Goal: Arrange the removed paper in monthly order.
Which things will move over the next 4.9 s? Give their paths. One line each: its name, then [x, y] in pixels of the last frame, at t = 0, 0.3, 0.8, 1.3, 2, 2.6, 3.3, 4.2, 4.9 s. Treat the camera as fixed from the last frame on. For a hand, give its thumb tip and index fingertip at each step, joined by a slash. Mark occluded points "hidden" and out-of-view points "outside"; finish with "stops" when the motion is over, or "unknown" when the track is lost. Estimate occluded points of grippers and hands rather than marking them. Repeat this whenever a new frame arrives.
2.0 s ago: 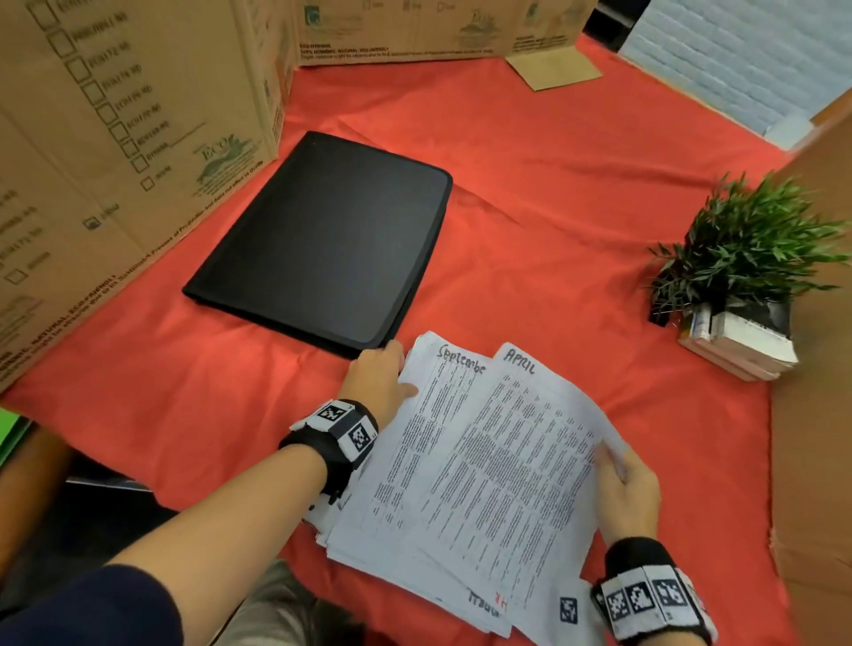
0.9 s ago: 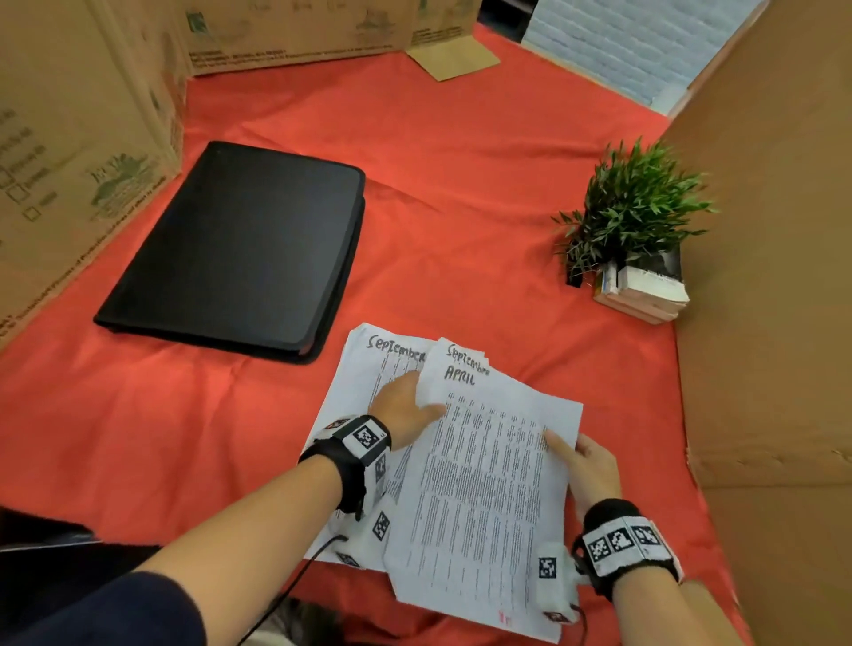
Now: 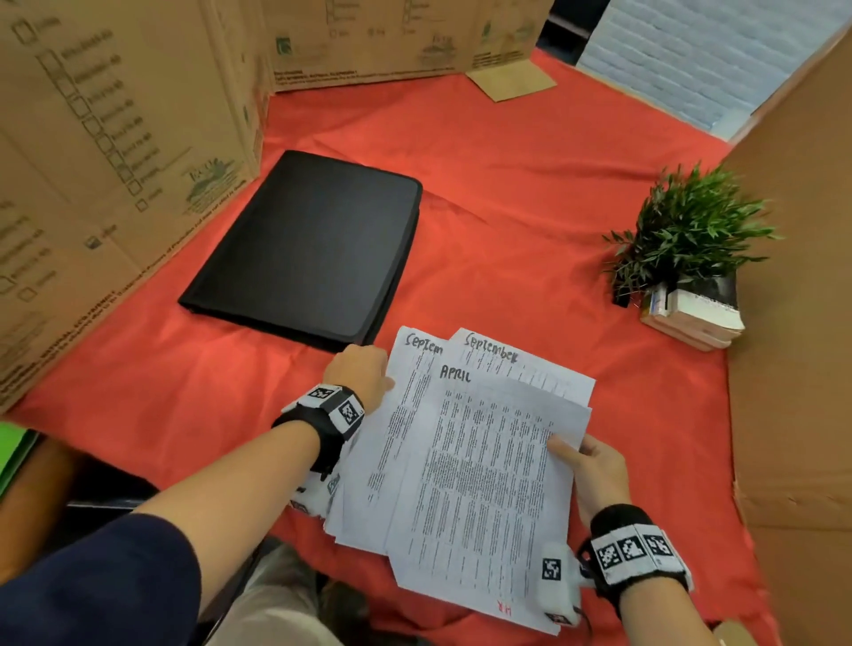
printed sheet headed APRIL in bold: [486, 493] [483, 484] [538, 475] [641, 499] [529, 502] [555, 494] [543, 579] [543, 579] [581, 408]
printed sheet headed September: [519, 370] [515, 368] [489, 396] [564, 414] [595, 390] [595, 390] [595, 390] [595, 390] [604, 380]
second printed sheet headed September: [393, 426] [435, 351] [469, 389] [550, 411] hidden hidden hidden hidden hidden
printed sheet headed February: hidden [430, 368] [430, 368] [430, 368] [428, 435] [448, 275] [547, 440] [555, 495] [624, 522]
printed sheet headed DECEMBER: hidden hidden hidden hidden hidden [426, 470] [413, 454] [426, 361] [463, 370]
left hand: [390, 377]/[377, 377] [434, 359]/[426, 362] [479, 394]/[475, 387] [540, 410]/[532, 408] [399, 397]/[375, 393] [394, 228]/[382, 249] [425, 407]/[384, 384] [399, 305]/[381, 321] [426, 343]/[429, 341]
right hand: [549, 443]/[548, 432] [550, 435]/[543, 423] [619, 457]/[608, 456] [740, 474]/[732, 469] [581, 459]/[582, 447] [601, 453]/[622, 448] [593, 434]/[593, 426] [613, 503]/[620, 499] [670, 531]/[674, 521]

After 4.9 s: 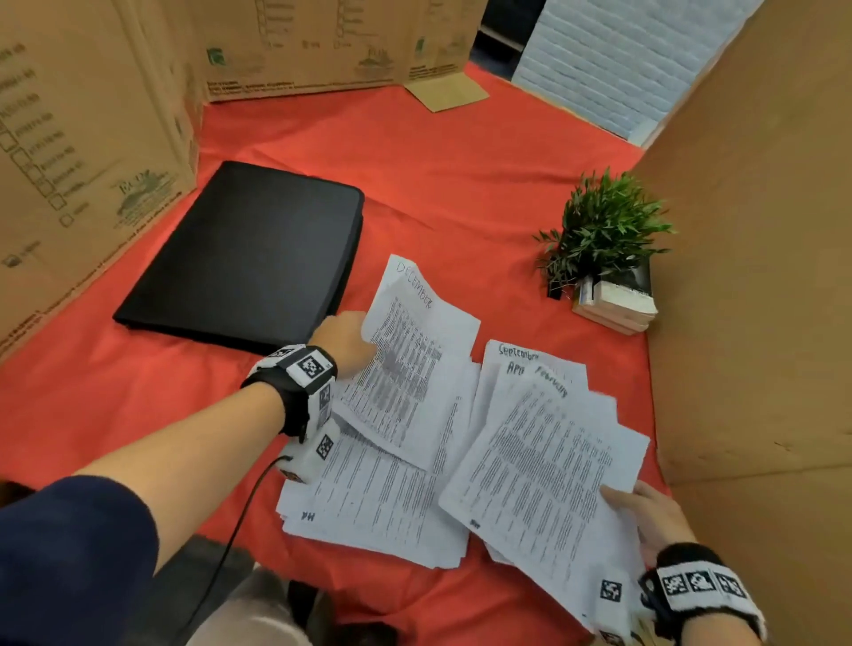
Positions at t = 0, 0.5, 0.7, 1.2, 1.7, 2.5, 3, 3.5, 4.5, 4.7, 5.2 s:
printed sheet headed APRIL in bold: [519, 393] [517, 396] [573, 375] [564, 387] [540, 393] [505, 321] [525, 385] [490, 497] stops
printed sheet headed September: [539, 366] [545, 359] [550, 352] [575, 357] [560, 362] stops
printed sheet headed February: [549, 486] [548, 465] [592, 447] [570, 467] [552, 481] [566, 400] [559, 487] [520, 485] [559, 445] [579, 440] [574, 465]
printed sheet headed DECEMBER: [403, 364] [433, 376] [454, 390] [500, 363] [514, 354] [514, 348] stops
printed sheet headed JUNE: [379, 493] [379, 493] [379, 493] [379, 493] [379, 493] [379, 493] [379, 493] [402, 445] [402, 376] [423, 275] [486, 455]
left hand: [371, 343]/[375, 341] [390, 370]/[395, 356] [423, 381]/[423, 372] [476, 411]/[477, 399] [484, 413]/[482, 394] [461, 345]/[463, 368] [469, 410]/[472, 418] [427, 386]/[422, 376] [363, 304]/[392, 299] [343, 239]/[349, 251] [441, 400]/[439, 403]
right hand: [600, 496]/[604, 487] [608, 470]/[602, 462] [641, 470]/[627, 458] [616, 496]/[610, 490] [613, 481]/[625, 479] [633, 397]/[623, 388] [625, 489]/[617, 481] [571, 498]/[590, 491] [619, 448]/[609, 436] [622, 449]/[605, 433] [603, 470]/[585, 472]

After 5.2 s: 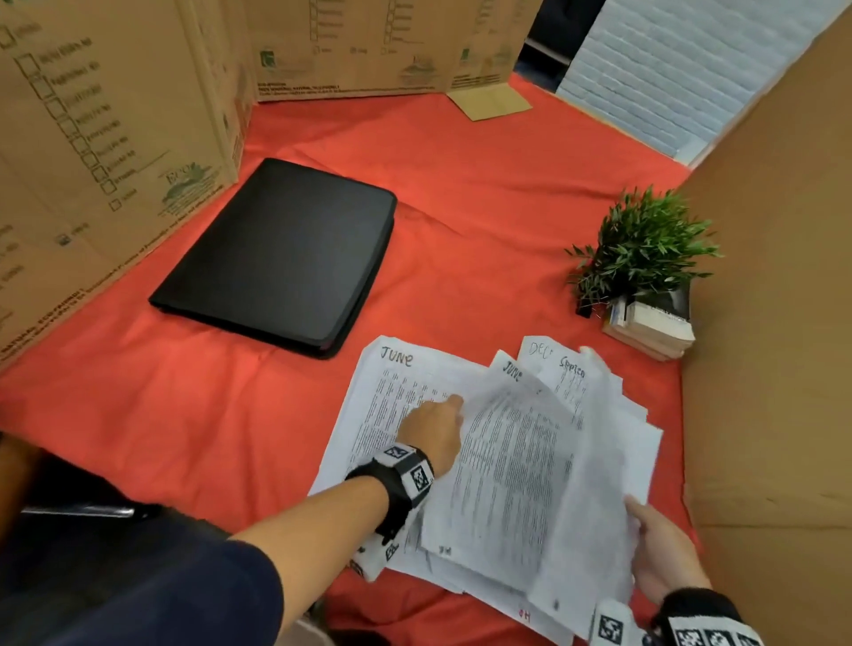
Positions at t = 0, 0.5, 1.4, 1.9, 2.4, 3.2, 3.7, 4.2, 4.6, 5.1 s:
printed sheet headed APRIL in bold: [513, 599] [513, 599] [513, 599] [513, 599] [512, 464] [502, 382] stops
printed sheet headed February: [592, 493] [509, 503] [515, 400] [630, 319] [586, 532] [560, 521] [546, 503] [521, 504] [512, 503] [529, 510]
printed sheet headed JUNE: [499, 473] [493, 381] [479, 426] [750, 207] [625, 414] [587, 400] [559, 390] [533, 387] stops
second printed sheet headed JUNE: [386, 426] [403, 457] [444, 409] [579, 238] [550, 435] [517, 427] [494, 423] [473, 417] [471, 411] [474, 428]
printed sheet headed MAY: hidden hidden [371, 488] [371, 488] [371, 488] [371, 488] [401, 457] [405, 438] [388, 400] [394, 394]
left hand: [457, 411]/[455, 413] [403, 397]/[369, 367] [413, 295]/[407, 307] [459, 273]/[444, 298] [487, 469]/[461, 457] [504, 458]/[474, 471] [382, 408]/[339, 382] [395, 395]/[391, 387] [354, 339]/[351, 325] [349, 331]/[355, 310]
right hand: [624, 502]/[603, 502] [572, 506]/[565, 500] [559, 401]/[541, 390] [690, 348]/[664, 361] [625, 564]/[623, 547] [613, 537]/[608, 520] [593, 515]/[596, 500] [568, 515]/[571, 502] [566, 506]/[566, 500] [592, 512]/[593, 501]

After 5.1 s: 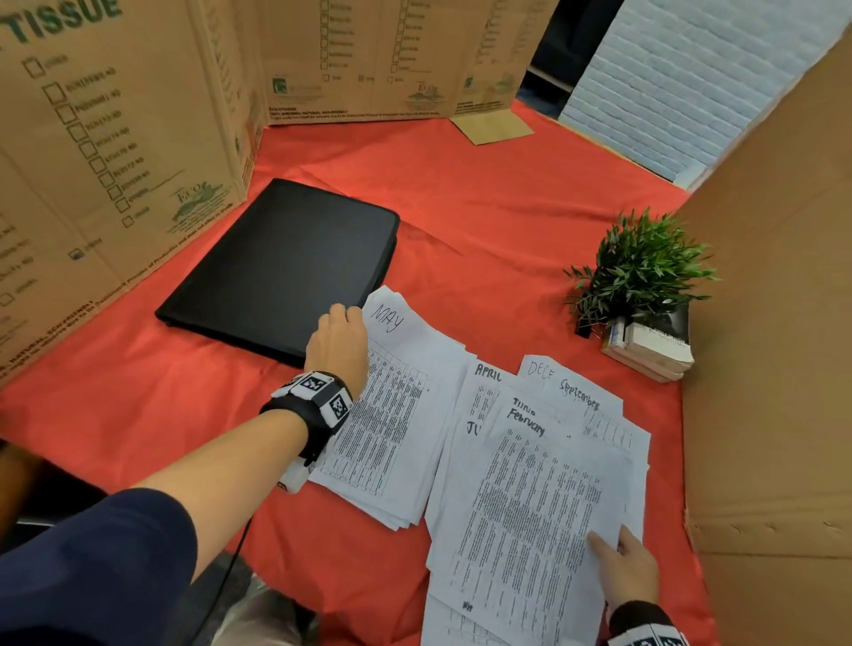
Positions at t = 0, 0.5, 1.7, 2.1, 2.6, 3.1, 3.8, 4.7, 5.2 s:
printed sheet headed February: [526, 533] [537, 535] [527, 544] [547, 531] [616, 541] [584, 454] [543, 565] [566, 534] [548, 471]
printed sheet headed JUNE: [528, 406] [525, 429] [528, 427] [497, 439] [497, 439] hidden hidden hidden hidden
second printed sheet headed JUNE: [466, 446] [446, 468] [446, 468] [446, 468] [446, 468] [446, 468] hidden hidden hidden
printed sheet headed MAY: [389, 410] [395, 429] [374, 418] [403, 318] [467, 370] [538, 357] [517, 486] [519, 453] [461, 413]
printed sheet headed JULY: hidden [377, 330] [377, 330] [377, 330] [377, 330] [377, 330] [377, 330] [377, 330] [394, 420]
left hand: [348, 347]/[355, 327] [364, 352]/[364, 355] [370, 375]/[358, 365] [378, 287]/[374, 289] [434, 332]/[427, 336] [508, 342]/[500, 340] [489, 479]/[475, 469] [512, 422]/[472, 398] [348, 378]/[326, 362]
right hand: [590, 536]/[592, 525] [589, 549]/[591, 541] [586, 551]/[591, 553] [623, 529]/[624, 525] [665, 530]/[662, 511] [658, 477]/[641, 457] [608, 574]/[610, 567] [633, 551]/[632, 512] [605, 450]/[599, 437]

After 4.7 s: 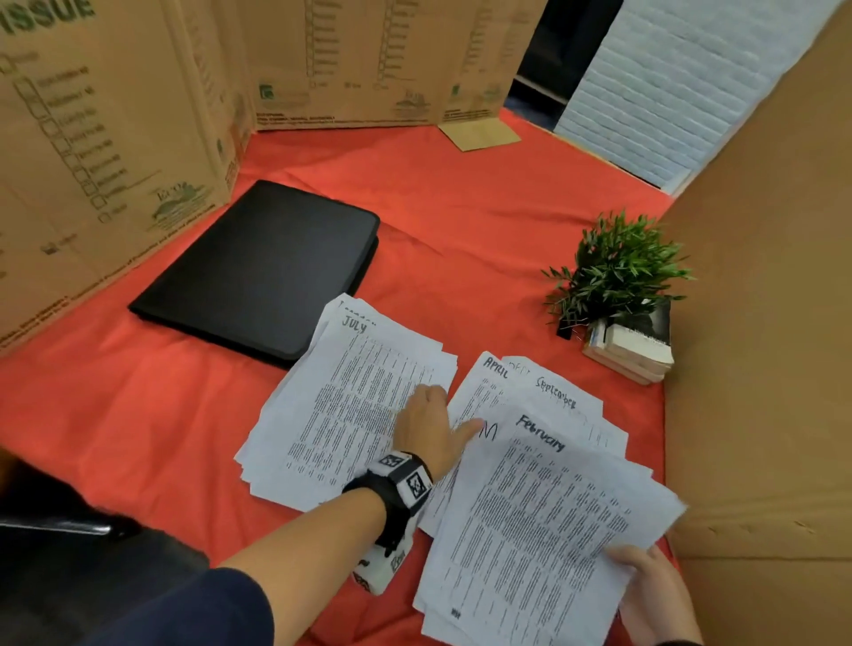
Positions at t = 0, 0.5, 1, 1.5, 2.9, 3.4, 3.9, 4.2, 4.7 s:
printed sheet headed February: [539, 535] [517, 468] [514, 440] [513, 463] [486, 488] [482, 508] [485, 503] [479, 500] [472, 500]
printed sheet headed JUNE: hidden hidden hidden hidden [527, 350] [546, 400] [510, 382] [504, 380] [496, 382]
printed sheet headed MAY: [479, 446] [333, 387] hidden hidden [373, 366] [343, 390] [361, 385] [357, 377] [372, 386]
printed sheet headed JULY: [353, 406] [363, 418] [367, 437] [367, 432] [552, 361] [565, 393] [525, 369] [517, 366] [506, 370]
printed sheet headed MARCH: hidden hidden hidden hidden [369, 419] [383, 434] [379, 423] [376, 414] [387, 420]
left hand: [483, 419]/[445, 396] [321, 375]/[299, 358] [334, 397]/[312, 385] [338, 383]/[317, 378] [332, 396]/[317, 397] [355, 410]/[371, 424] [342, 394]/[340, 399] [356, 405]/[339, 401] [347, 397]/[351, 403]
right hand: [605, 553]/[607, 514] [573, 446]/[568, 435] [561, 432]/[554, 423] [576, 431]/[559, 427] [552, 484]/[543, 464] [554, 502]/[540, 469] [544, 501]/[541, 476] [539, 499]/[533, 474] [532, 502]/[529, 495]

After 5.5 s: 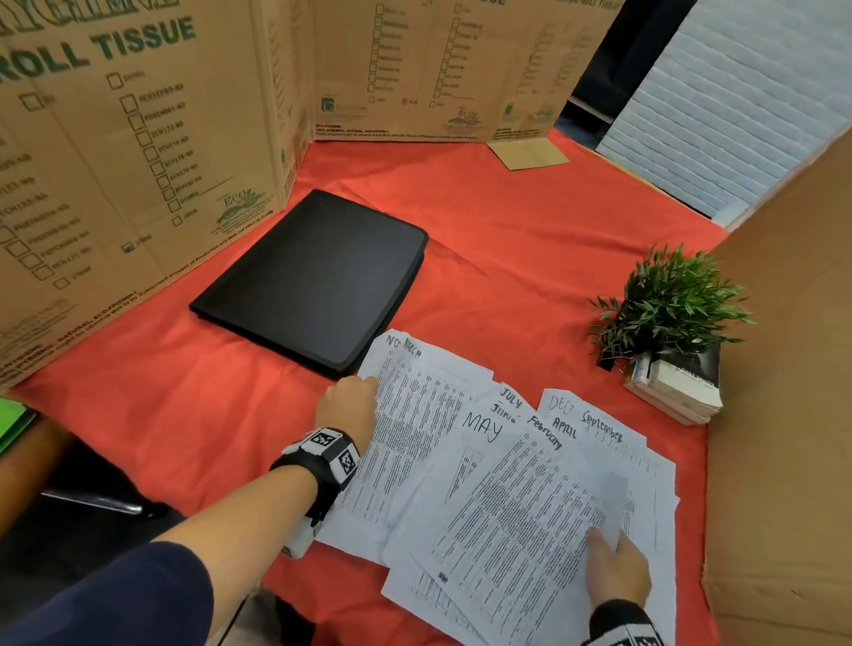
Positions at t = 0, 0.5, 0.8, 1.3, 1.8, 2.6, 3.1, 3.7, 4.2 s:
printed sheet headed February: [522, 533] [512, 546] [499, 545] [504, 551] [505, 551] [519, 571] [518, 551] [511, 560] [511, 574]
printed sheet headed MARCH: [399, 433] [418, 439] [425, 430] [417, 439] [415, 439] [497, 339] [514, 418] [536, 458] [536, 466]
printed sheet headed APRIL in thin letters: hidden hidden hidden hidden hidden [424, 416] [424, 416] [424, 416] [413, 452]
left hand: [364, 395]/[366, 402] [381, 432]/[400, 416] [398, 405]/[402, 414] [397, 424]/[376, 414] [403, 390]/[371, 407] [441, 307]/[436, 314] [448, 454]/[428, 441] [434, 454]/[446, 450] [394, 439]/[372, 420]
right hand: [598, 528]/[600, 532] [590, 541]/[593, 532] [581, 546]/[582, 533] [575, 548]/[576, 539] [572, 552]/[573, 544] [606, 554]/[593, 527] [569, 544]/[611, 537] [585, 570]/[586, 555] [585, 583]/[585, 547]

